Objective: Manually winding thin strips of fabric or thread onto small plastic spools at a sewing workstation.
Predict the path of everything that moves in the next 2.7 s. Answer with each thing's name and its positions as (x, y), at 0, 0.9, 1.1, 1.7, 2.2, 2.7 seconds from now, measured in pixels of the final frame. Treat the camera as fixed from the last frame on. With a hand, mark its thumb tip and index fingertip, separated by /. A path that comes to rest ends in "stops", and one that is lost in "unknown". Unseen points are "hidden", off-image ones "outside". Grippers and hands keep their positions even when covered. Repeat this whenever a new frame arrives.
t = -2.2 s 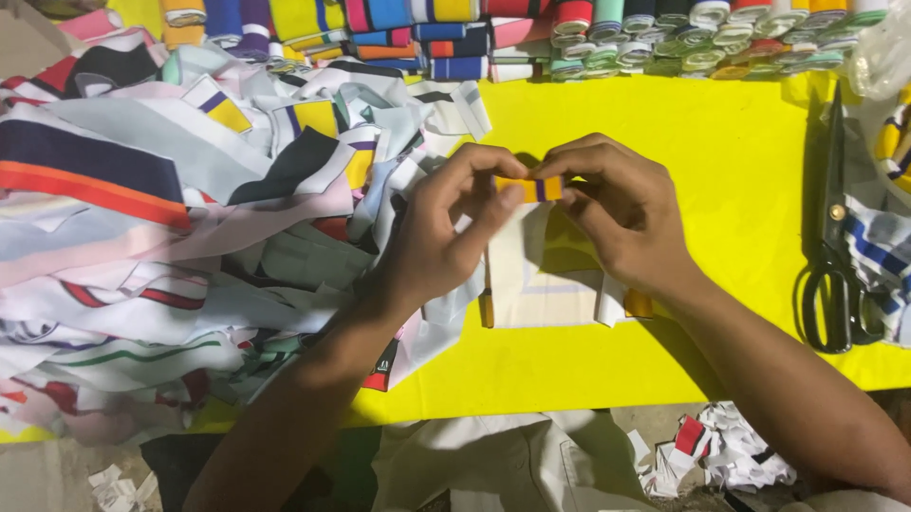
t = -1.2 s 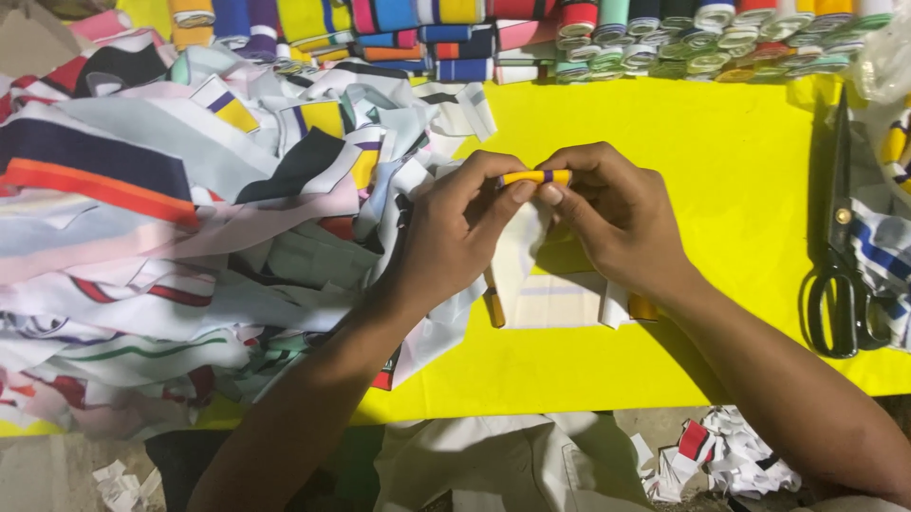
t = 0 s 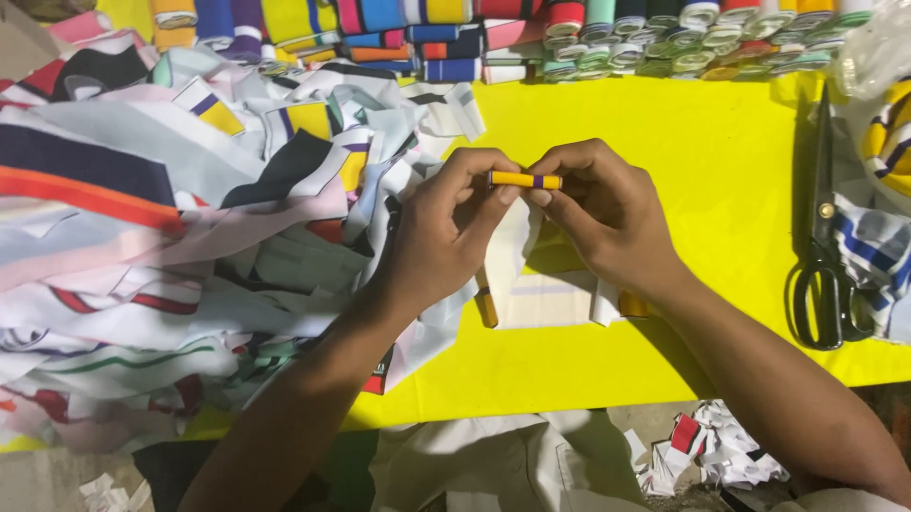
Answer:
yellow fabric strip with purple stripe: (525, 181) (521, 176) (514, 182) (505, 163) (523, 172) (524, 171)
left hand: (510, 193)/(514, 169) (517, 194)/(508, 148) (524, 199)/(514, 147) (499, 177)/(499, 152) (515, 191)/(512, 162) (518, 190)/(510, 159)
right hand: (541, 194)/(535, 167) (541, 189)/(529, 162) (539, 192)/(525, 165) (527, 202)/(527, 122) (544, 185)/(545, 161) (541, 183)/(530, 166)

